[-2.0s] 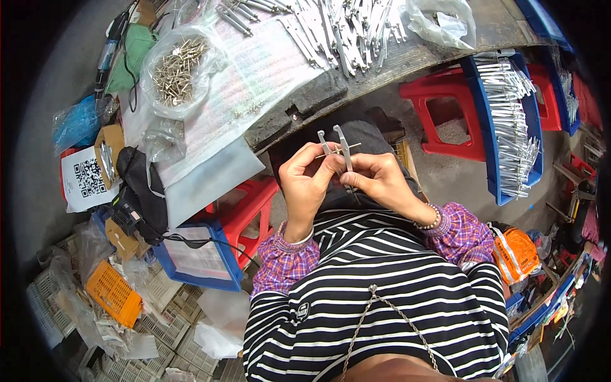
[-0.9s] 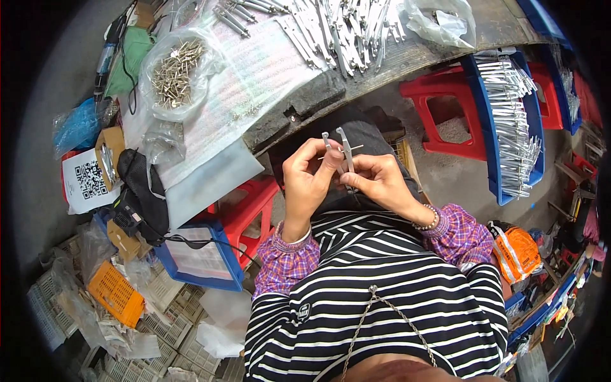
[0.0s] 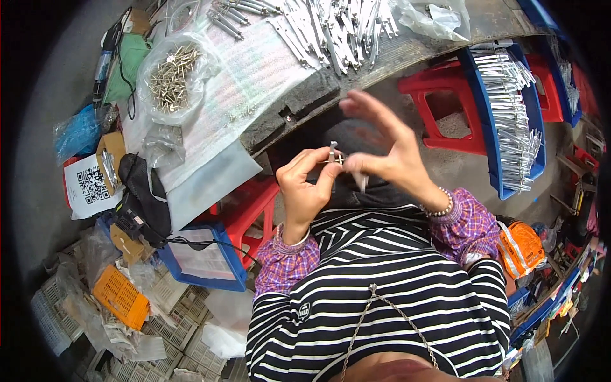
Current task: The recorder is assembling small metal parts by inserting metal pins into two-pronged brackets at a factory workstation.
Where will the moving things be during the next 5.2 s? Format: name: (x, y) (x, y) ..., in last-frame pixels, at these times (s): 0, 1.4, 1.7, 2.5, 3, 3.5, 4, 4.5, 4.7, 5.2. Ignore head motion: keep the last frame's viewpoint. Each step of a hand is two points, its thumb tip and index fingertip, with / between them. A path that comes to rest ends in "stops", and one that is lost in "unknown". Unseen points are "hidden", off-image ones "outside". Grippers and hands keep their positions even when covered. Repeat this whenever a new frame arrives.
two-pronged metal bracket with threaded cross pin: (339, 162) (342, 160) (340, 158) (355, 153) stops
left hand: (336, 162)/(334, 153) (538, 377)/(545, 346) (512, 369)/(525, 315) (354, 152)/(350, 145) (353, 149)/(349, 143) (354, 150)/(350, 145) (353, 149)/(348, 143) (352, 145)/(350, 142) (354, 151)/(350, 142) (355, 152)/(350, 136)
right hand: (349, 165)/(356, 95) (347, 182)/(345, 178) (342, 184)/(344, 181) (356, 178)/(349, 170) (354, 180)/(347, 171) (355, 177)/(347, 170) stops

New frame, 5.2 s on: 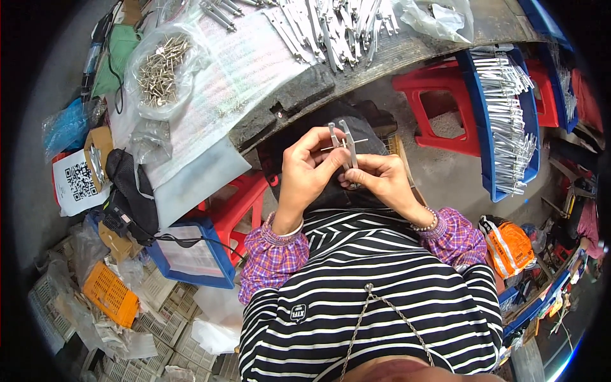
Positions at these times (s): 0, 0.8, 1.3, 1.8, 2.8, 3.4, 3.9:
right hand: (348, 175)/(341, 169) (347, 177)/(342, 137) (345, 177)/(338, 170) (346, 176)/(337, 168) (345, 175)/(338, 168) (345, 172)/(337, 167) (343, 173)/(335, 162)

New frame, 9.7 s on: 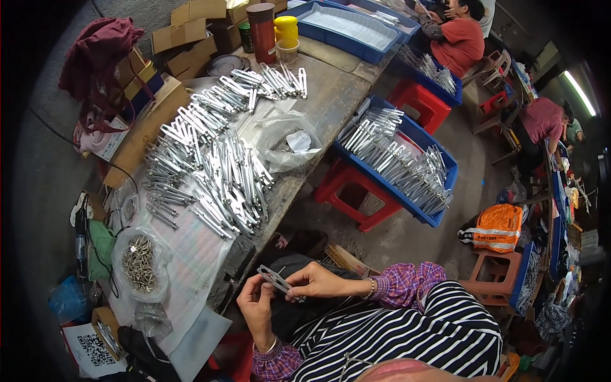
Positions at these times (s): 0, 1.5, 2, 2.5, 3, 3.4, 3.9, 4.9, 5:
two-pronged metal bracket with threaded cross pin: (278, 282) (279, 281) (280, 280) (284, 264) (284, 270) (281, 268) (280, 274) stops
left hand: (268, 281)/(268, 277) (272, 280)/(269, 274) (273, 278)/(270, 272) (276, 276)/(272, 267) stops
right hand: (290, 294)/(285, 294) (291, 294)/(284, 293) (290, 293)/(284, 291) (293, 279)/(286, 278) (293, 283)/(284, 280) (292, 283)/(283, 280) (292, 287)/(284, 285) stops

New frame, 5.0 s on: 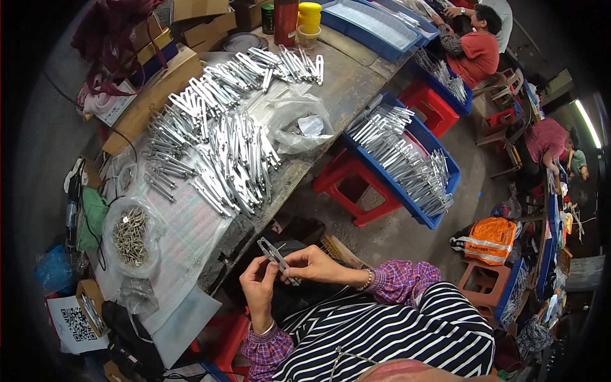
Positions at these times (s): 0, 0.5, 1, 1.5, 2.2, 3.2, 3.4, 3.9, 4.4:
left hand: (275, 263)/(275, 259) (276, 260)/(276, 258) (278, 262)/(277, 259) (280, 261)/(279, 255) (280, 261)/(278, 254) (271, 260)/(271, 264) (273, 255)/(272, 258) (276, 259)/(270, 258) (269, 250)/(265, 250)

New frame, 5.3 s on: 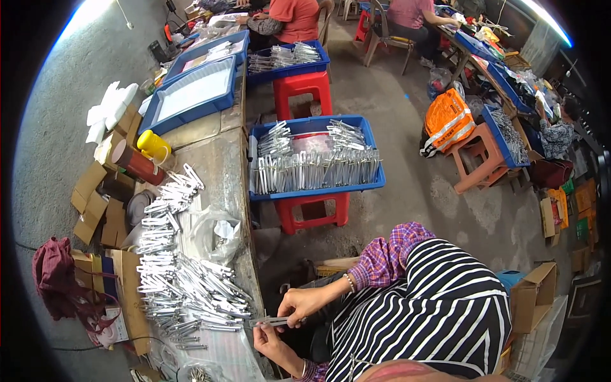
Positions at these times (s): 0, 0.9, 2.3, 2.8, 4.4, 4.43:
two-pronged metal bracket with threaded cross pin: hidden (248, 340) (186, 186) stops
left hand: (263, 323)/(268, 324) (263, 326)/(259, 320) (235, 360)/(229, 358) outside outside outside
right hand: (291, 327)/(283, 329) (281, 323)/(273, 323) (227, 130)/(224, 129) (225, 146)/(222, 143) (240, 233)/(233, 229) (241, 239)/(233, 235)

